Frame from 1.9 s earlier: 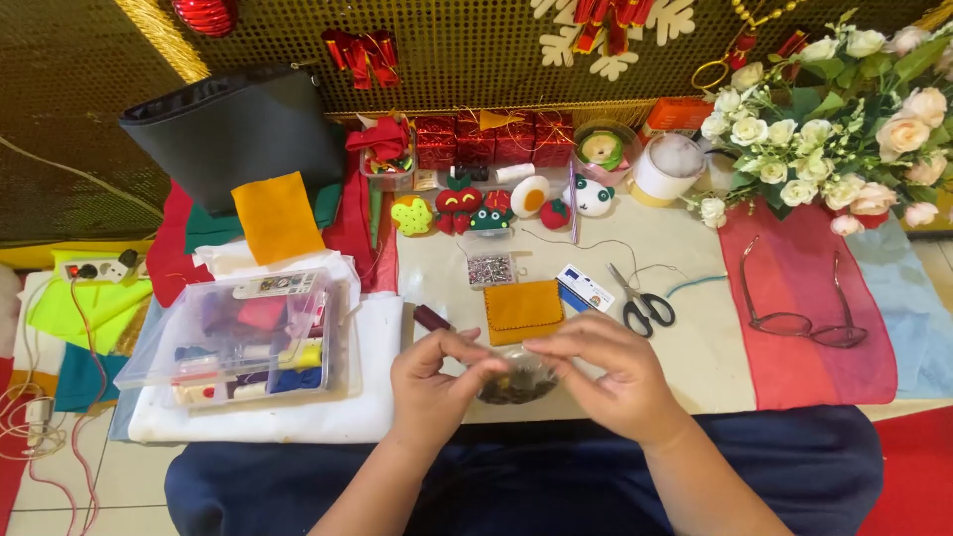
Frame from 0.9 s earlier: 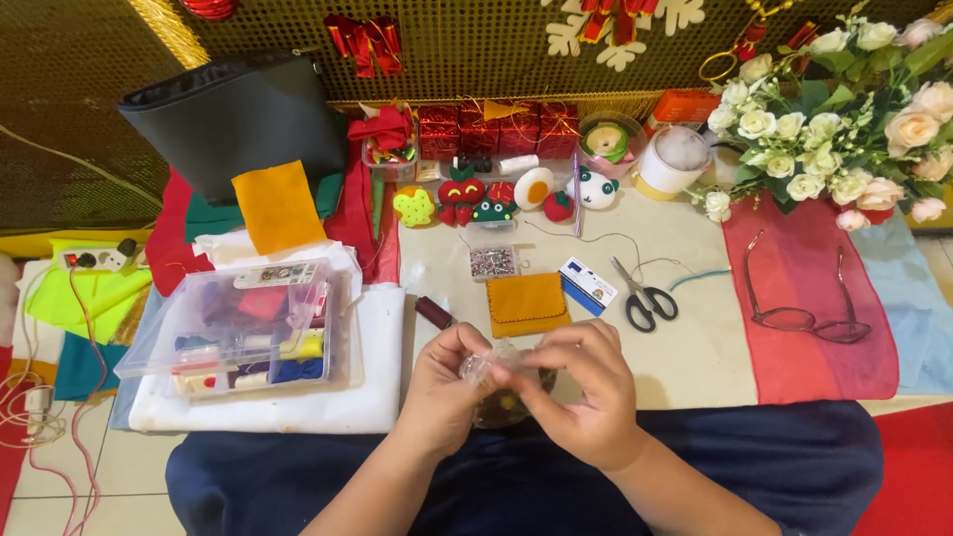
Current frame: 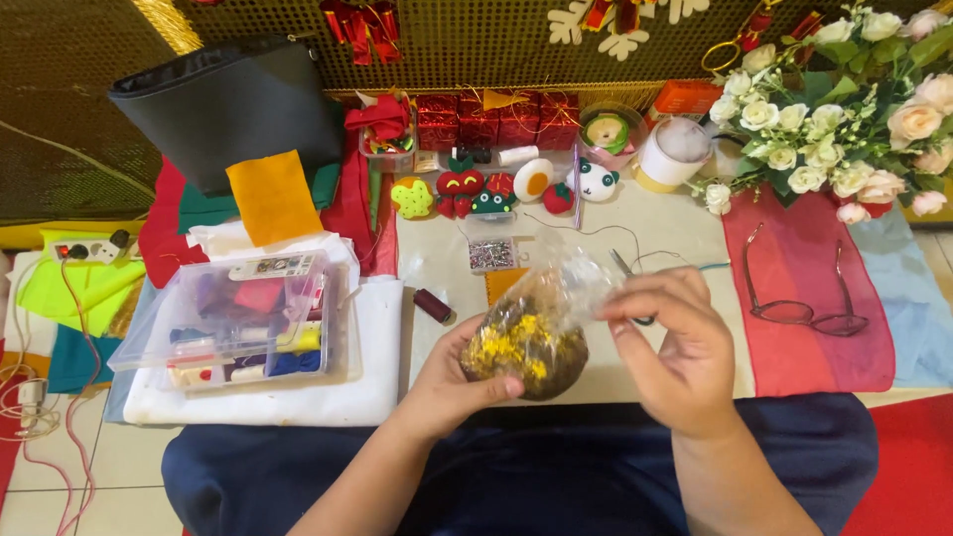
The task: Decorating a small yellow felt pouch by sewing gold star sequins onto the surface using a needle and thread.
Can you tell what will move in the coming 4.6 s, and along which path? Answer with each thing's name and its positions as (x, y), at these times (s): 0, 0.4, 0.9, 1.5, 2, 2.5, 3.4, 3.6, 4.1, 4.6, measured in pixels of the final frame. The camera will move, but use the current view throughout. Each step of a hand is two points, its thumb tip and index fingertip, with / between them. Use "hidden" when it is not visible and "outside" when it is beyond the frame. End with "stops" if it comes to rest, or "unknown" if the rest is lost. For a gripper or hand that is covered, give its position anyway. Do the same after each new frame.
clear plastic bag of gold sequins: (532, 342) (537, 360) (534, 363) (534, 371) (530, 360) (527, 356) (532, 355) (534, 360) (537, 350) (541, 347)
left hand: (522, 387)/(525, 323) (535, 407)/(538, 350) (526, 404)/(530, 347) (537, 401)/(541, 345) (539, 390)/(534, 327) (539, 387)/(523, 313) (537, 391)/(512, 308) (529, 385)/(506, 301) (537, 378)/(516, 309) (527, 376)/(518, 314)
right hand: (617, 318)/(602, 318) (611, 326)/(601, 314) (606, 323)/(586, 308) (570, 368)/(558, 349) (573, 362)/(601, 380) (557, 359)/(568, 376) (560, 356)/(573, 374) (566, 385)/(572, 394) (570, 358)/(572, 376) (606, 322)/(598, 304)

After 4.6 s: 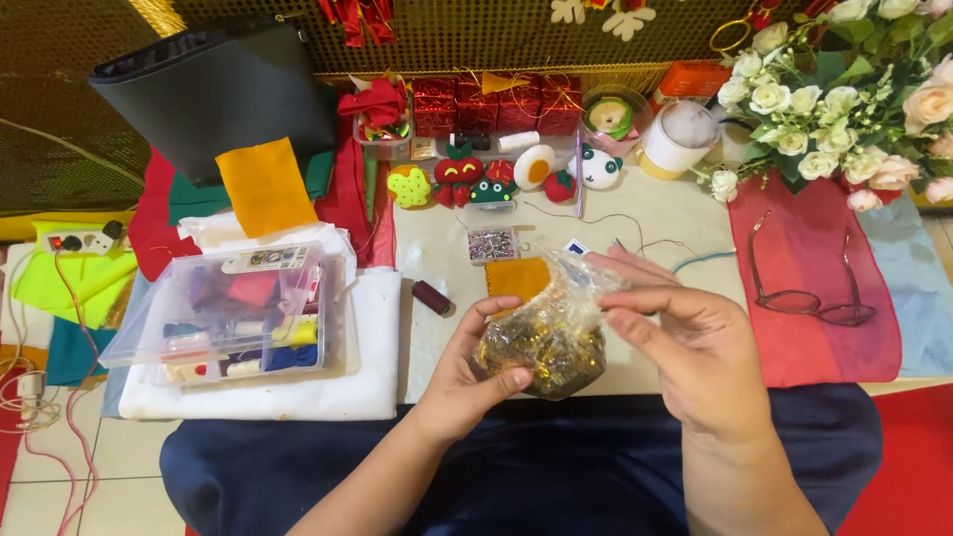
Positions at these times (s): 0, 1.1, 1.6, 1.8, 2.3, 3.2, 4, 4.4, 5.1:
clear plastic bag of gold sequins: (543, 342) (405, 219) (393, 223) (392, 221) (384, 219) (440, 242) (545, 334) (567, 308) (588, 287)
yellow stitched felt pouch: (517, 280) (517, 280) (517, 280) (517, 280) (510, 285) (518, 283) (548, 292) stops
left hand: (528, 372)/(519, 308) (412, 236)/(391, 218) (403, 240)/(377, 220) (403, 241)/(371, 217) (394, 242)/(357, 215) (410, 251)/(403, 238) (543, 331)/(526, 325) (541, 320)/(558, 291) (529, 322)/(530, 287)
right hand: (611, 317)/(603, 298) (527, 284)/(522, 274) (529, 268)/(521, 259) (542, 281)/(538, 265) (521, 282)/(517, 279) (558, 258)/(539, 258) (556, 330)/(545, 295) (582, 311)/(593, 283) (610, 299)/(602, 271)

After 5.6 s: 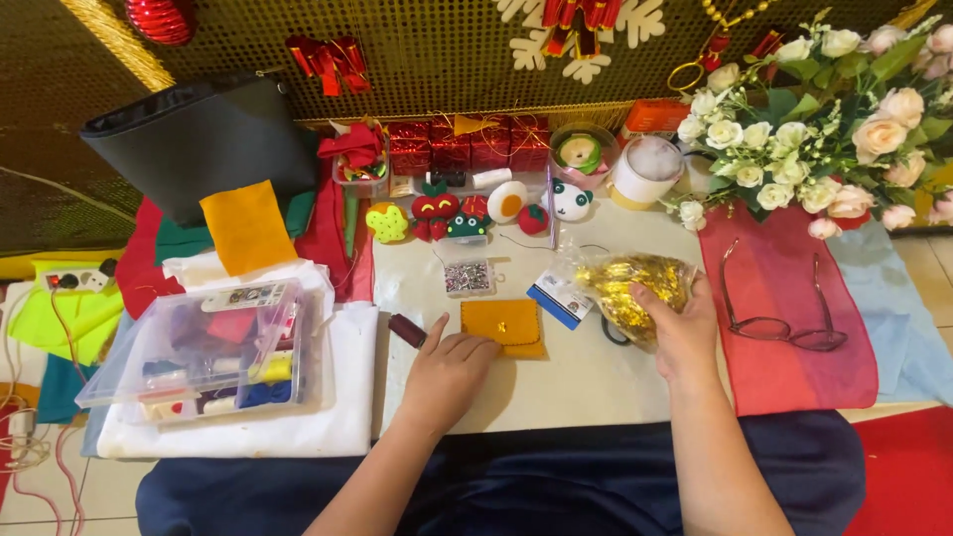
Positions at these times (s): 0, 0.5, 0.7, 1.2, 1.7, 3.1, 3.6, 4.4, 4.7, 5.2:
clear plastic bag of gold sequins: (634, 292) (610, 275) (608, 273) (613, 266) (556, 324) (627, 205) stops
yellow stitched felt pouch: (502, 328) (502, 328) (502, 328) (502, 328) (502, 328) (487, 338) (485, 350) outside outside outside
gold star sequin: (502, 326) (502, 326) (502, 326) (502, 326) hidden hidden hidden hidden (523, 533) outside
left hand: (483, 356)/(493, 348) (489, 370)/(494, 359) (492, 376)/(493, 357) (519, 326)/(514, 291) (555, 286)/(535, 273) (478, 352)/(457, 318) (466, 323)/(475, 301) (500, 521)/(522, 426) outside/(520, 439) outside/(519, 450)
right hand: (626, 285)/(670, 260) (600, 265)/(638, 247) (606, 259)/(637, 245) (637, 244)/(617, 255) (590, 282)/(539, 316) (504, 347)/(503, 338) (524, 356)/(524, 344) outside/(523, 532) outside outside

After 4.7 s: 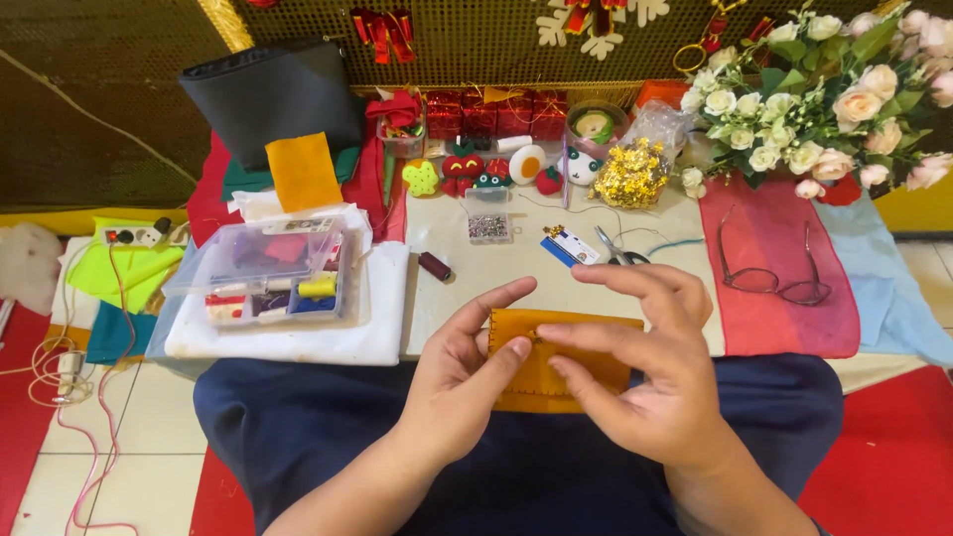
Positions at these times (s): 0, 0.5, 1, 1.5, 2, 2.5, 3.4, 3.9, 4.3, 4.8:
yellow stitched felt pouch: (554, 362) (551, 362) (557, 365) (544, 340) (535, 330) (519, 307) stops
gold star sequin: (535, 332) (537, 356) (530, 346) (515, 318) (503, 303) (499, 300) stops
gold star sequin: hidden hidden hidden hidden hidden hidden (557, 230) (533, 289) stops
left hand: (523, 341)/(535, 283) (522, 350)/(534, 288) (525, 351)/(534, 289) (513, 320)/(519, 271) (499, 305)/(503, 265) (494, 298)/(478, 277) (491, 299)/(490, 288) (488, 303)/(490, 289) (488, 305)/(491, 291) (494, 297)/(491, 289)
right hand: (554, 350)/(547, 332) (556, 352)/(550, 356) (572, 368)/(559, 361) (583, 321)/(615, 281) (583, 335)/(607, 275) (548, 303)/(565, 268) (563, 240)/(560, 234) (539, 289)/(537, 287) (545, 289)/(539, 278) (541, 290)/(538, 287)

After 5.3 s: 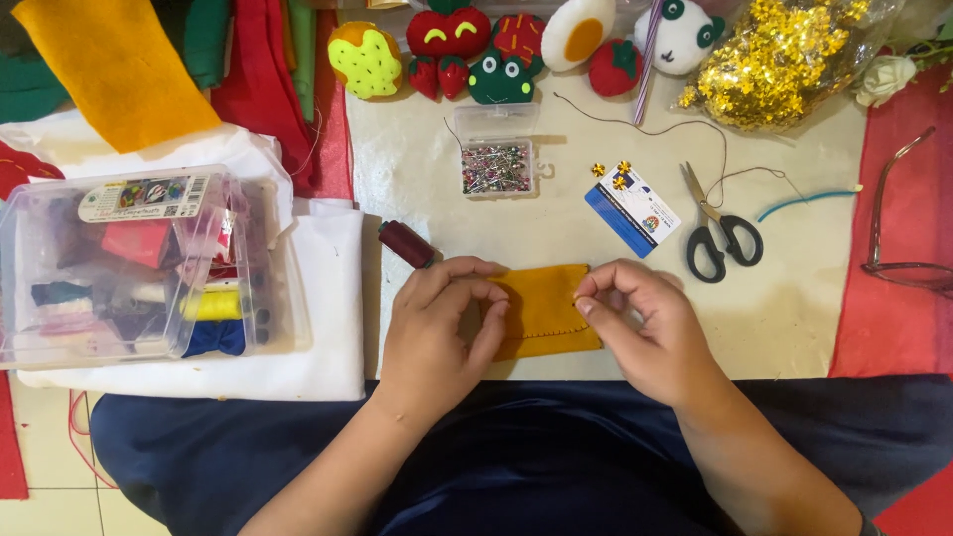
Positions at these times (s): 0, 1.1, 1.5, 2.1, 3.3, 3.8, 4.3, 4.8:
gold star sequin: (576, 302) (584, 357) (574, 324) (562, 286) hidden (564, 286) stops
left hand: (500, 299)/(500, 299) (510, 311)/(505, 304) (503, 292)/(507, 287) (499, 299)/(492, 289) (499, 318)/(470, 276) (505, 315)/(471, 277) (508, 321)/(478, 277) (509, 335)/(480, 268)
right hand: (584, 301)/(576, 305) (594, 341)/(595, 358) (572, 285)/(573, 297) (569, 294)/(567, 284) (568, 287)/(570, 287) (606, 282)/(596, 282) (583, 292)/(578, 294) (574, 311)/(588, 282)

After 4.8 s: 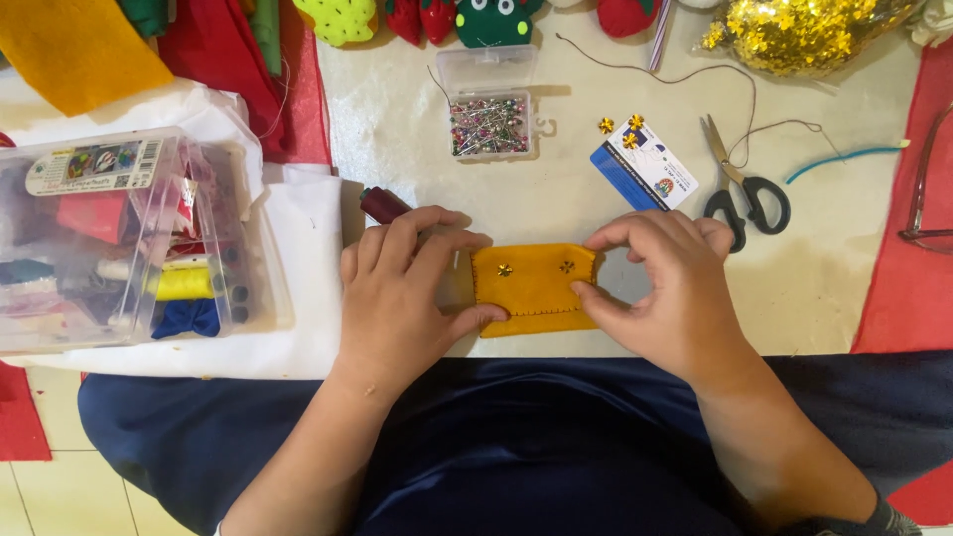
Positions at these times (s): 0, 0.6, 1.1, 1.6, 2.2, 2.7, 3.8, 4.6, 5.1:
left hand: (505, 313)/(473, 241) (504, 314)/(471, 261) (509, 269)/(490, 254) (501, 255)/(494, 269) (498, 270)/(501, 276) (493, 274)/(498, 274) (492, 271)/(494, 269) (488, 275)/(487, 266) (485, 282)/(497, 273)
right hand: (576, 287)/(593, 256) (596, 270)/(599, 236) (593, 265)/(589, 261) (585, 264)/(587, 262) (566, 262)/(589, 253) (567, 257)/(595, 247) (568, 255)/(590, 257) (593, 263)/(566, 263) (600, 257)/(560, 264)

